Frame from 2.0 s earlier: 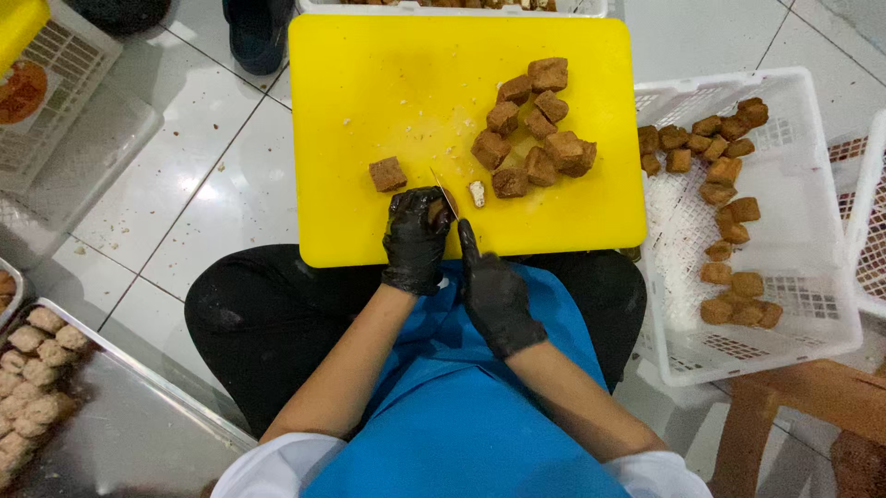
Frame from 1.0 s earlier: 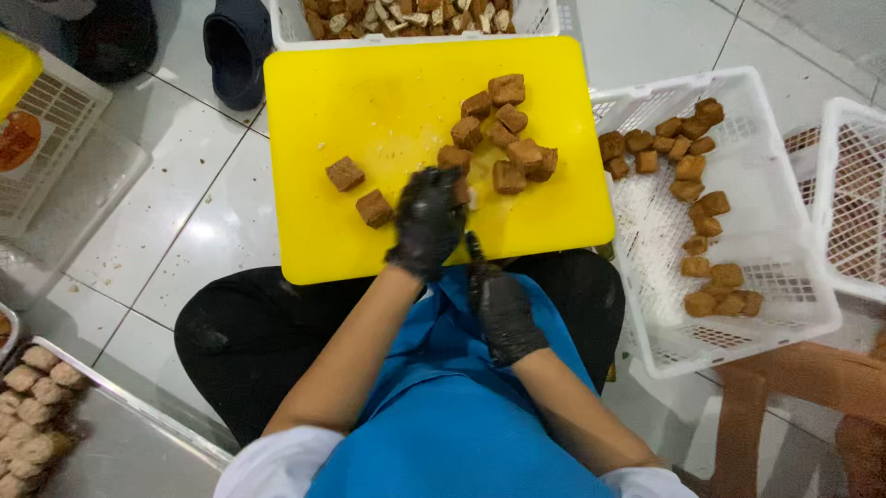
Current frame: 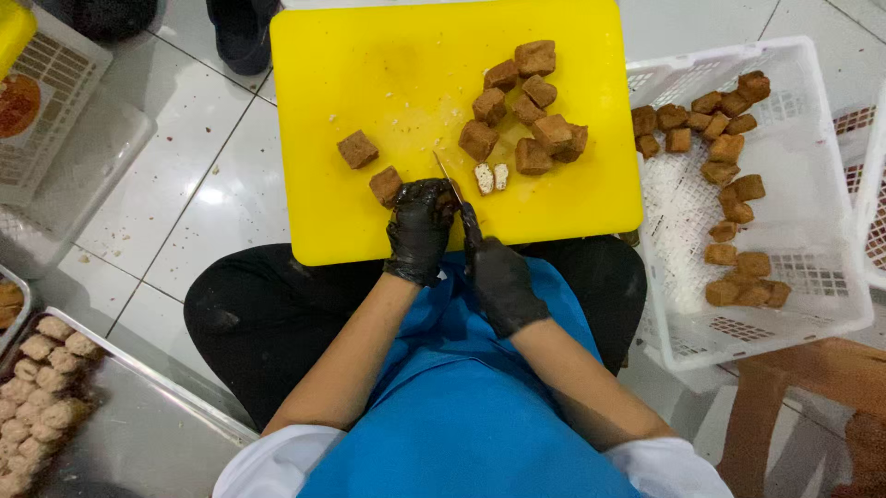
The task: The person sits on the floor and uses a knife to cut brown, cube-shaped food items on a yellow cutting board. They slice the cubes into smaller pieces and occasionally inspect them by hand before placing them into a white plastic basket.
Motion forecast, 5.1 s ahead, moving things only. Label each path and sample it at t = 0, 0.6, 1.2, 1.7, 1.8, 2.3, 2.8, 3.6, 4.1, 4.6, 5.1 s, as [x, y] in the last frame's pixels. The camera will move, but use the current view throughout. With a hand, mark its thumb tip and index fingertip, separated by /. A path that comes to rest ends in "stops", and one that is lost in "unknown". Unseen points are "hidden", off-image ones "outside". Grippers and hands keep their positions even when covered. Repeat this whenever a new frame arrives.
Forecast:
small steel knife: [457, 194] [468, 223] [481, 213] [467, 209] [463, 197] [462, 195] [474, 218] [481, 200] [473, 194] [478, 203] [482, 223]
brown fried tofu cube: [443, 202] [385, 213] stops
brown fried tofu cube: [478, 140] [486, 139] [452, 197] [451, 202] [451, 201] hidden hidden hidden hidden hidden [395, 185]
brown fried tofu cube: [490, 107] [490, 107] [490, 107] [490, 107] [490, 107] [490, 107] [490, 107] [460, 175] [452, 177] [455, 178] [417, 154]
left hand: [448, 205]/[449, 187] [467, 159]/[490, 121] [445, 205]/[444, 178] [450, 205]/[453, 190] [451, 205]/[452, 192] [454, 195]/[451, 189] [455, 150]/[458, 103] [449, 183]/[451, 162] [448, 184]/[450, 166] [448, 182]/[448, 166] [538, 147]/[567, 113]
right hand: [474, 260]/[471, 206] [480, 273]/[475, 222] [491, 264]/[496, 221] [478, 275]/[478, 219] [472, 258]/[473, 206] [468, 253]/[474, 204] [481, 273]/[484, 223] [490, 250]/[491, 203] [490, 255]/[486, 199] [492, 258]/[490, 211] [481, 252]/[484, 226]

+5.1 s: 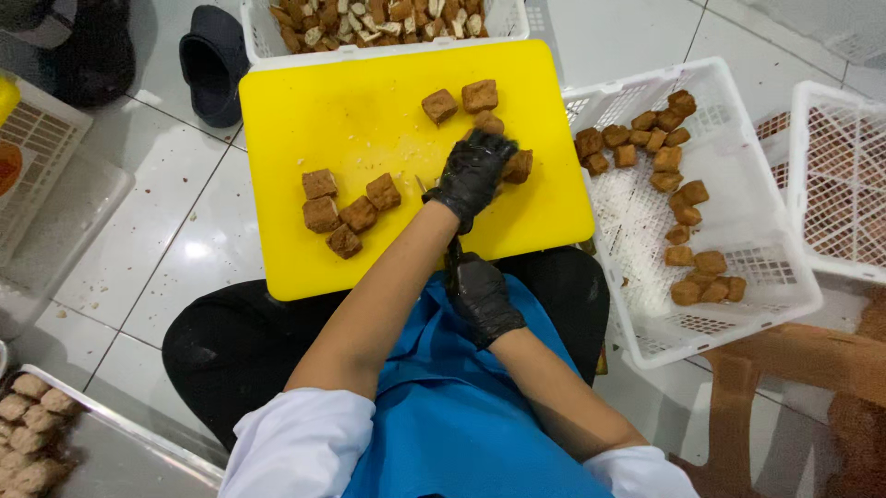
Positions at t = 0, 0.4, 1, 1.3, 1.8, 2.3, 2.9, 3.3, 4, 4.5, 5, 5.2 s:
small steel knife: [451, 245] [461, 230] [448, 240] [441, 231] [461, 270] [467, 235] [468, 232] [466, 233] [449, 217] [459, 244] [474, 233] [466, 235]
brown fried tofu cube: [496, 155] [428, 224] [423, 225] [421, 224] [381, 219] stops
brown fried tofu cube: [486, 184] [486, 184] [486, 184] [486, 184] [488, 181] [430, 221] [436, 220] [440, 219] [437, 218] [386, 201] stops
brown fried tofu cube: [473, 146] [473, 146] [473, 146] [473, 146] [473, 146] [473, 146] [473, 146] [473, 146] [473, 146] [473, 146] [444, 216] [441, 212]
left hand: [493, 172]/[514, 141] [436, 239]/[419, 197] [430, 229]/[426, 212] [427, 227]/[425, 214] [492, 196]/[484, 162] [429, 232]/[424, 200] [429, 219]/[420, 201] [449, 225]/[438, 201] [444, 225]/[439, 204] [471, 175]/[458, 137] [435, 235]/[437, 201] [440, 225]/[435, 198]
right hand: [453, 272]/[454, 248] [467, 274]/[469, 233] [466, 292]/[459, 246] [456, 284]/[450, 235] [458, 289]/[457, 275] [471, 277]/[474, 238] [474, 278]/[476, 237] [475, 283]/[475, 238] [466, 272]/[460, 229] [473, 293]/[468, 246] [481, 281]/[482, 239] [475, 279]/[476, 237]

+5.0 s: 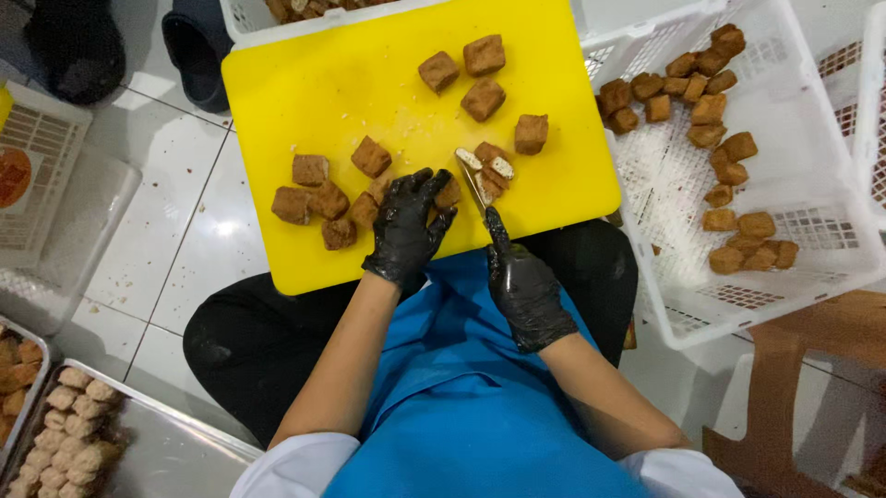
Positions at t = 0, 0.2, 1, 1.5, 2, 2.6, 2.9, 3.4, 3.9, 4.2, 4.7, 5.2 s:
small steel knife: [485, 208] [473, 210] [472, 218] [492, 179] stops
brown fried tofu cube: [371, 156] [371, 156] [371, 156] [371, 156] [371, 156] [371, 156] [371, 156] [371, 156] [371, 156] [377, 148] [386, 133] [451, 153]
brown fried tofu cube: [446, 194] [445, 189] [449, 185] [412, 204] [432, 165] [440, 156] [439, 154] [433, 157] [434, 154] [406, 85] [432, 101] [432, 101]
left hand: [444, 211]/[443, 174] [449, 200]/[441, 171] [447, 191]/[443, 171] [410, 203]/[410, 179] [397, 153]/[427, 146] [411, 153]/[436, 151] [422, 165]/[427, 151] [422, 162]/[427, 137] [409, 156]/[425, 143] [407, 86]/[405, 77] [401, 143]/[386, 112] [455, 172]/[446, 127]
right hand: [495, 258]/[494, 213] [488, 257]/[486, 213] [494, 267]/[486, 219] [427, 212]/[427, 180] [441, 184]/[436, 151] [441, 175]/[433, 146] [437, 173]/[431, 145] [435, 176]/[435, 154] [437, 176]/[433, 146] [455, 149]/[457, 112] [462, 142]/[458, 115] [454, 143]/[457, 122]

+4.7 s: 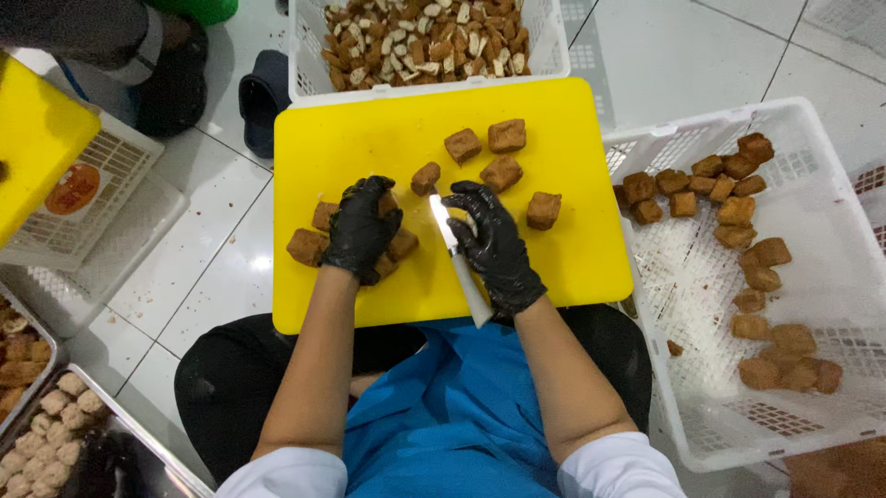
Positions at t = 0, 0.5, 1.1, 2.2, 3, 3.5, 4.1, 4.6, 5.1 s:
brown fried tofu cube: [386, 205] [440, 229] [415, 219] [422, 224] [373, 170] [392, 210] stops
brown fried tofu cube: [401, 245] [401, 245] [401, 245] [401, 245] [401, 245] [430, 223] [420, 222] [429, 221] [430, 230]
left hand: [401, 214]/[391, 186] [446, 246]/[440, 205] [400, 209]/[419, 199] [410, 222]/[426, 209] [380, 164]/[380, 164] [435, 238]/[429, 203] [410, 230]/[424, 211] [414, 227]/[429, 205] [405, 228]/[426, 219]
right hand: [450, 221]/[448, 197] [447, 220]/[452, 201] [418, 251]/[420, 213] [420, 249]/[417, 216] [460, 214]/[463, 193] [457, 220]/[453, 210] [424, 246]/[417, 222] [429, 236]/[433, 201] [422, 253]/[424, 233]

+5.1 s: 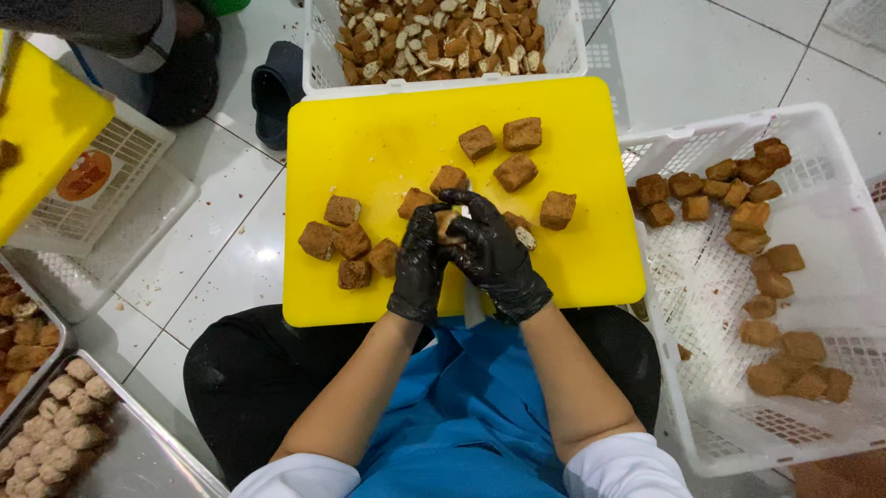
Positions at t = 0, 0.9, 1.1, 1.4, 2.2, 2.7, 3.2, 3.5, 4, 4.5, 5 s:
brown fried tofu cube: [415, 203] [415, 203] [415, 203] [415, 203] [415, 203] [415, 203] [415, 203] [415, 203] [415, 203] [415, 203] [202, 328]
brown fried tofu cube: [385, 257] [385, 257] [385, 257] [398, 251] [428, 236] [429, 239] [437, 238] [436, 240] [431, 240] [455, 215] [451, 198]
brown fried tofu cube: [448, 181] [448, 181] [448, 181] [448, 181] [448, 181] [448, 181] [448, 181] [448, 181] [448, 181] [448, 181] [214, 318]
left hand: [424, 223]/[446, 215] [423, 225]/[440, 207] [423, 221]/[440, 213] [420, 236]/[399, 203] [406, 226]/[425, 215] [404, 229]/[431, 217] [421, 239]/[436, 219] [411, 227]/[438, 223] [404, 232]/[434, 221] [466, 224]/[437, 159] [459, 202]/[458, 185]
right hand: [443, 248]/[446, 228] [448, 242]/[438, 213] [449, 242]/[439, 219] [448, 233]/[451, 210] [422, 263]/[425, 233] [433, 258]/[436, 231] [432, 259]/[433, 232] [429, 261]/[433, 236] [436, 253]/[424, 235] [520, 201]/[520, 178] [522, 199]/[516, 188]

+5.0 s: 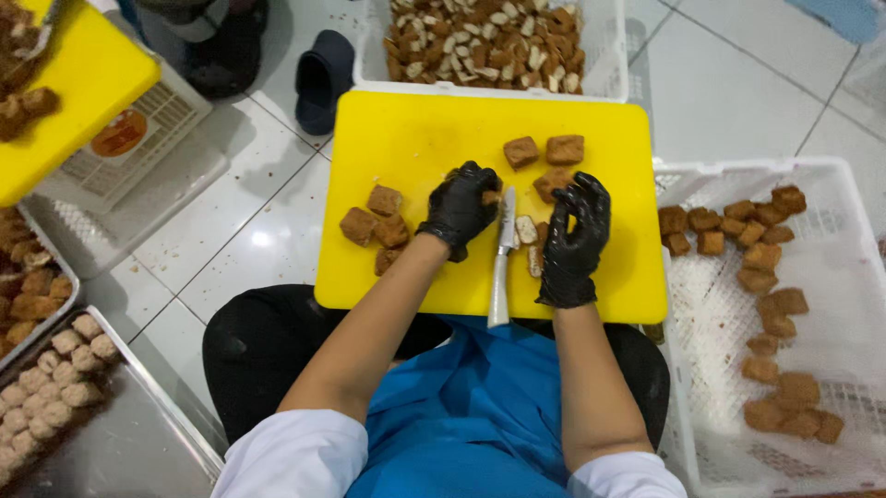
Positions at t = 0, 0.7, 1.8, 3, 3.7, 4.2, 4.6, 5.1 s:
brown fried tofu cube: [359, 225] [359, 225] [415, 246] [455, 247] [457, 253] [470, 239] [465, 232] [454, 196]
brown fried tofu cube: [392, 231] [392, 231] [392, 231] [392, 231] [392, 231] [392, 231] [391, 222] [443, 243]
brown fried tofu cube: [250, 290] [26, 382] hidden hidden hidden hidden hidden hidden
brown fried tofu cube: [490, 198] [77, 379] hidden hidden hidden hidden hidden hidden
brown fried tofu cube: [287, 271] [52, 370] hidden hidden hidden hidden hidden hidden
left hand: [496, 203]/[497, 186] [62, 360]/[69, 354] [406, 266]/[417, 225] [437, 240]/[458, 225] [450, 248]/[465, 237] [436, 240]/[431, 215] [408, 228]/[395, 203] [429, 233]/[446, 221]
right hand: [562, 207]/[558, 195] [549, 211]/[542, 197] [446, 271]/[442, 243] [456, 269]/[459, 242] [453, 269]/[457, 245] [464, 252]/[471, 237] [465, 249]/[471, 229] [441, 269]/[452, 238]

